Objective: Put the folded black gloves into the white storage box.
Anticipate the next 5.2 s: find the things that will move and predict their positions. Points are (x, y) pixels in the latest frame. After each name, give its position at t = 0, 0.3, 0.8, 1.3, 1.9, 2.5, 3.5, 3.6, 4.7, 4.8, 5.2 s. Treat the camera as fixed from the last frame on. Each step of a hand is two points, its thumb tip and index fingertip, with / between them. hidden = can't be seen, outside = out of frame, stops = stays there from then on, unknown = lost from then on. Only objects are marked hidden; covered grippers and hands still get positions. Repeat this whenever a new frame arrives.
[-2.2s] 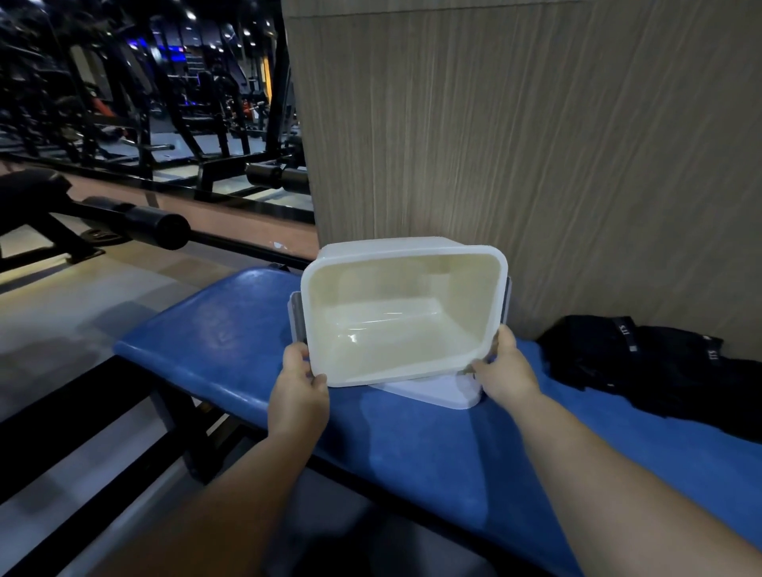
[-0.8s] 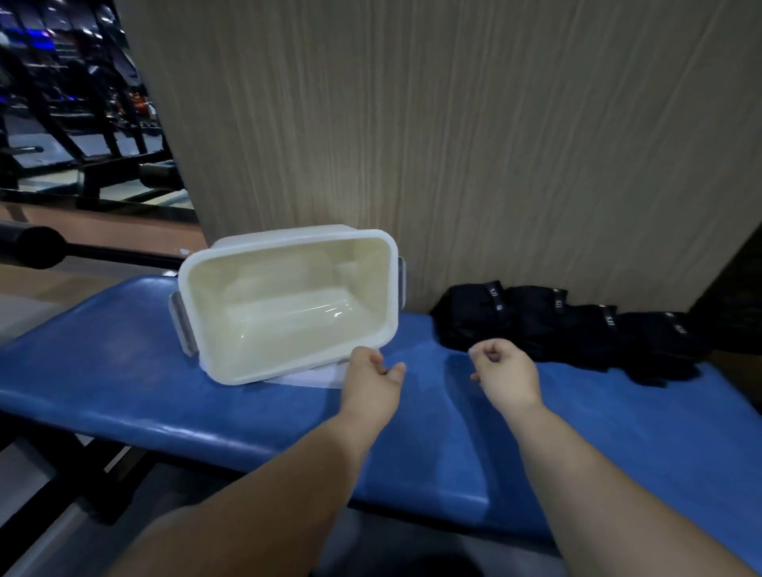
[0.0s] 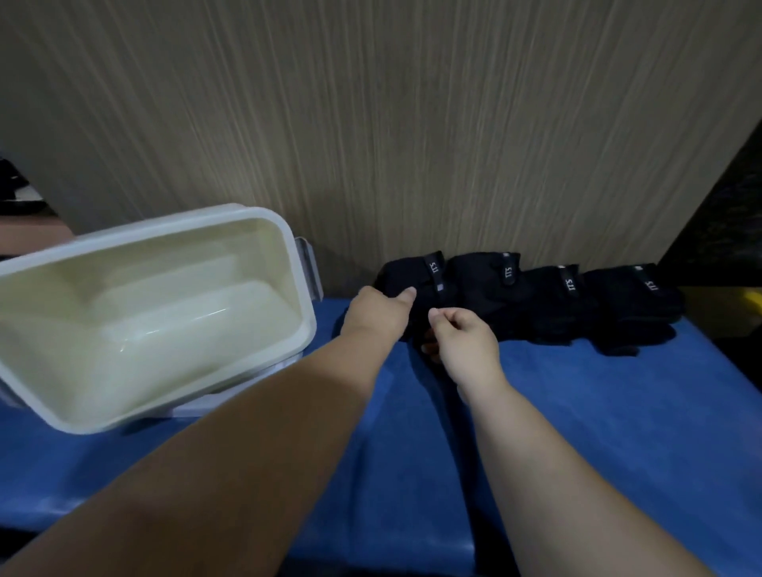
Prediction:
folded black glove: (412, 280) (420, 269) (347, 356) (271, 380) (221, 346) (212, 348) (229, 324) (228, 324) (223, 320) (218, 320) (232, 318)
left hand: (409, 284)/(378, 293) (417, 274)/(397, 272) (323, 346)/(318, 333) (243, 356)/(244, 355) (183, 354)/(184, 347) (183, 355)/(200, 344) (206, 333)/(217, 332) (207, 332)/(217, 325) (206, 339)/(208, 315) (210, 342)/(206, 318) (264, 362)/(255, 328)
right hand: (433, 307)/(427, 316) (439, 291)/(445, 324) (364, 321)/(375, 304) (276, 362)/(279, 357) (227, 326)/(245, 305) (199, 358)/(212, 337) (236, 331)/(240, 302) (230, 338)/(240, 304) (241, 338)/(236, 302) (240, 339)/(237, 303) (336, 368)/(331, 339)

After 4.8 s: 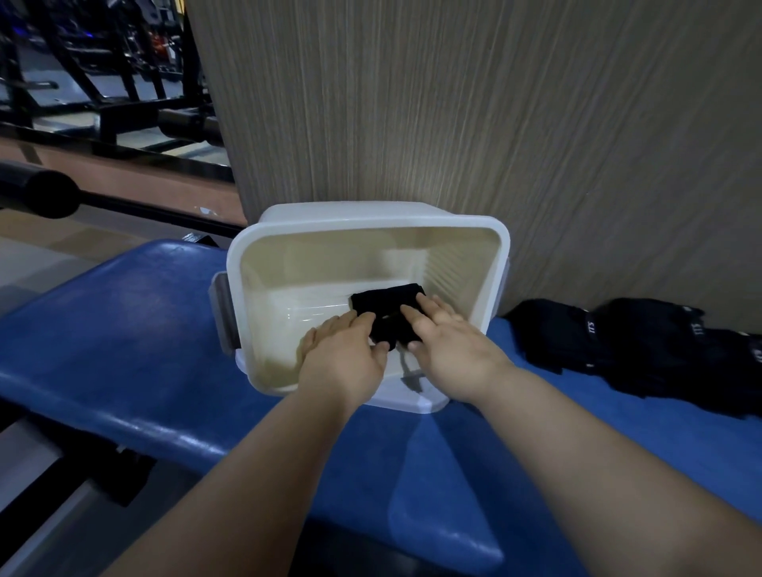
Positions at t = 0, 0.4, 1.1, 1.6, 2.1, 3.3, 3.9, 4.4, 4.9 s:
folded black glove: (387, 312) (402, 312) stops
folded black glove: (554, 331) (554, 331) (557, 327) (551, 325) (563, 322) (428, 398) (337, 309) (334, 319) (335, 317)
left hand: (381, 333)/(370, 306) (449, 367)/(434, 329) (561, 335)/(529, 333) (565, 339)/(539, 335) (552, 336)/(549, 331) (408, 366)/(408, 364) (314, 316)/(284, 280) (320, 333)/(299, 290) (322, 320)/(323, 291)
right hand: (409, 336)/(403, 298) (522, 391)/(509, 358) (594, 388)/(596, 341) (605, 379)/(595, 343) (626, 356)/(616, 358) (454, 379)/(450, 386) (351, 289)/(360, 301) (351, 306)/(362, 321) (362, 320)/(370, 298)

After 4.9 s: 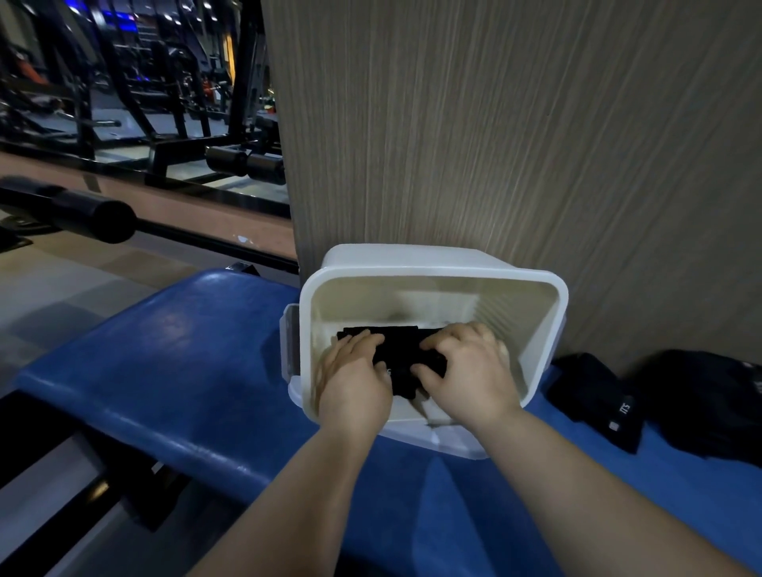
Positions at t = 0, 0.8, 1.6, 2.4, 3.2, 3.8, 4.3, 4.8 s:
folded black glove: (383, 353) (368, 352) (368, 347) (356, 350) stops
folded black glove: (596, 400) (596, 400) (596, 400) (596, 400) (605, 398) (604, 416) (554, 457) (468, 378)
left hand: (374, 357)/(374, 328) (403, 370)/(390, 336) (397, 370)/(403, 336) (430, 370)/(426, 352) (602, 416)/(556, 372) (618, 426)/(605, 412) (552, 453)/(555, 429) (458, 350)/(449, 344)
right hand: (414, 359)/(420, 337) (414, 376)/(422, 338) (419, 377)/(433, 338) (463, 408)/(467, 368) (620, 440)/(622, 402) (654, 412)/(659, 424) (581, 429)/(570, 427) (488, 362)/(484, 366)

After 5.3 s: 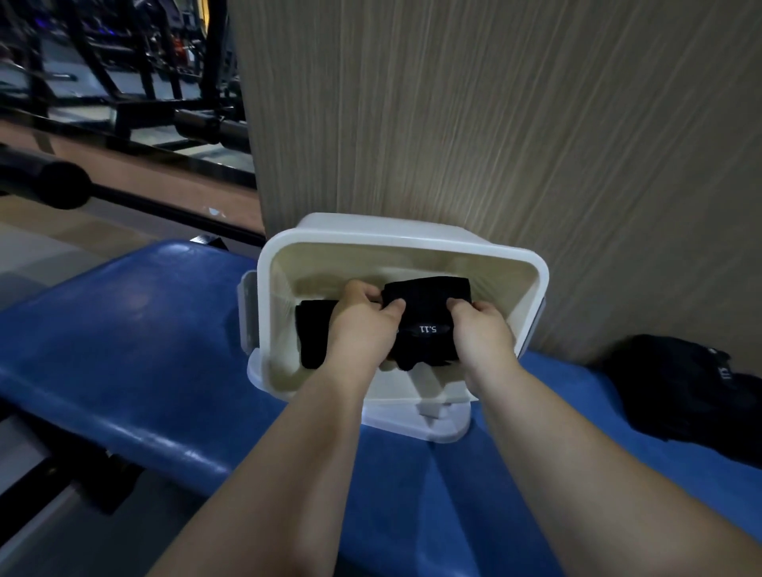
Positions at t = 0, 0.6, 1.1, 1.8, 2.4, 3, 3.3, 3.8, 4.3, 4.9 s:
folded black glove: (679, 375) (679, 375) (679, 375) (679, 375) (679, 375) (679, 375) (679, 375) (679, 375) (680, 371) (690, 353)
left hand: (398, 293)/(379, 289) (397, 302)/(382, 292) (398, 307)/(377, 293) (394, 308)/(388, 283) (394, 313)/(397, 294) (410, 329)/(396, 306) (465, 389)/(439, 360) (620, 430)/(590, 413) (679, 382)/(657, 403) (687, 363)/(675, 362)
right hand: (452, 298)/(447, 305) (446, 306)/(448, 312) (440, 317)/(453, 288) (429, 320)/(427, 288) (432, 330)/(429, 312) (465, 331)/(455, 304) (564, 426)/(554, 408) (694, 437)/(688, 424) (707, 430)/(700, 413) outside

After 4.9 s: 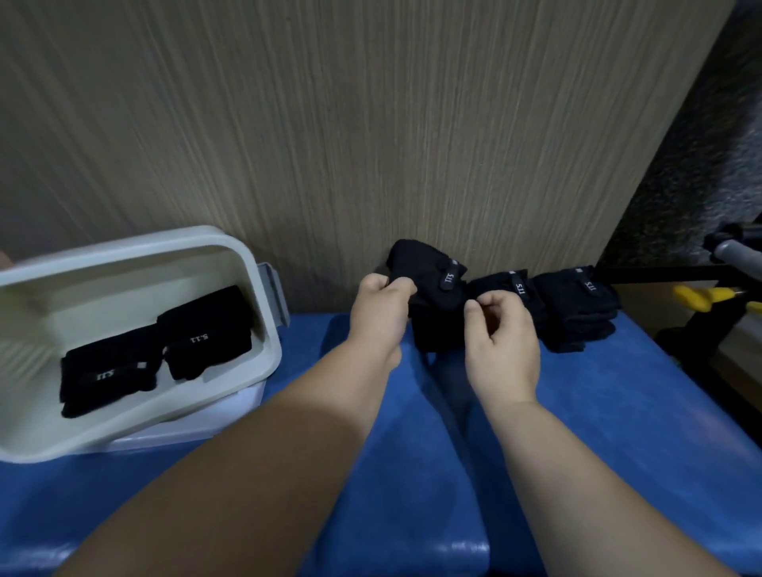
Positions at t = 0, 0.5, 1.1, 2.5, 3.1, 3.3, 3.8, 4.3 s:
folded black glove: (426, 274) (324, 395) (164, 395) (111, 352) stops
left hand: (410, 285)/(401, 288) (284, 384)/(285, 374) (110, 384)/(113, 373) (76, 368)/(31, 339) (86, 356)/(79, 335) (89, 360)/(80, 337) stops
right hand: (473, 301)/(477, 300) (335, 350)/(332, 341) (143, 364)/(145, 347) (122, 321)/(149, 320) (116, 337)/(125, 306) (121, 344)/(136, 311) (126, 347)/(144, 315) (124, 343)/(143, 313)

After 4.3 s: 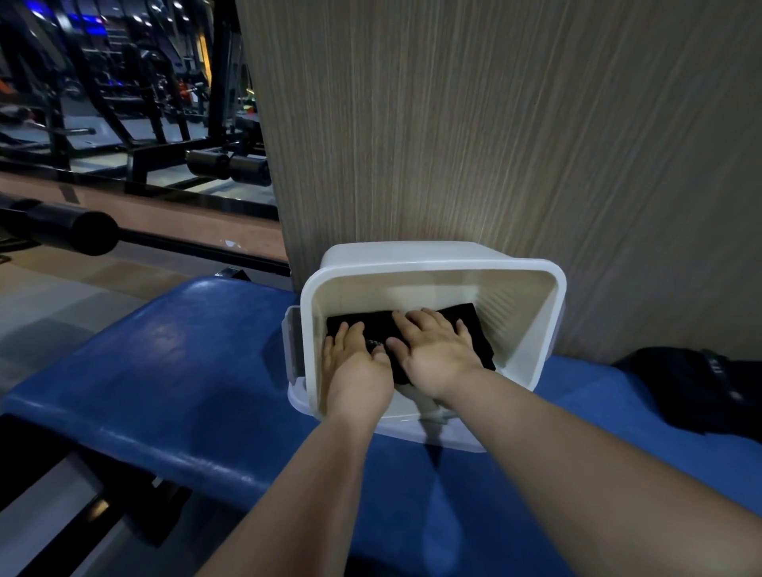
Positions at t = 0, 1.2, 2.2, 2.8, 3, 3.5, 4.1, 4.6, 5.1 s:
folded black glove: (371, 339) (350, 341) stops
folded black glove: (683, 383) (683, 383) (685, 372) (624, 435) (573, 441) (483, 390) (451, 330) (447, 328) (439, 333)
left hand: (371, 343)/(353, 316) (649, 429)/(624, 405) (713, 383)/(684, 378) (594, 412)/(604, 402) (549, 414)/(558, 403) (458, 358)/(459, 347) (423, 311)/(404, 292) (413, 322)/(398, 300) (413, 327)/(402, 301)
right hand: (392, 334)/(396, 309) (686, 447)/(677, 426) outside/(761, 393) (683, 395)/(641, 410) (615, 407)/(614, 424) (504, 380)/(502, 372) (465, 313)/(471, 308) (460, 301)/(463, 296) (456, 309)/(473, 287)

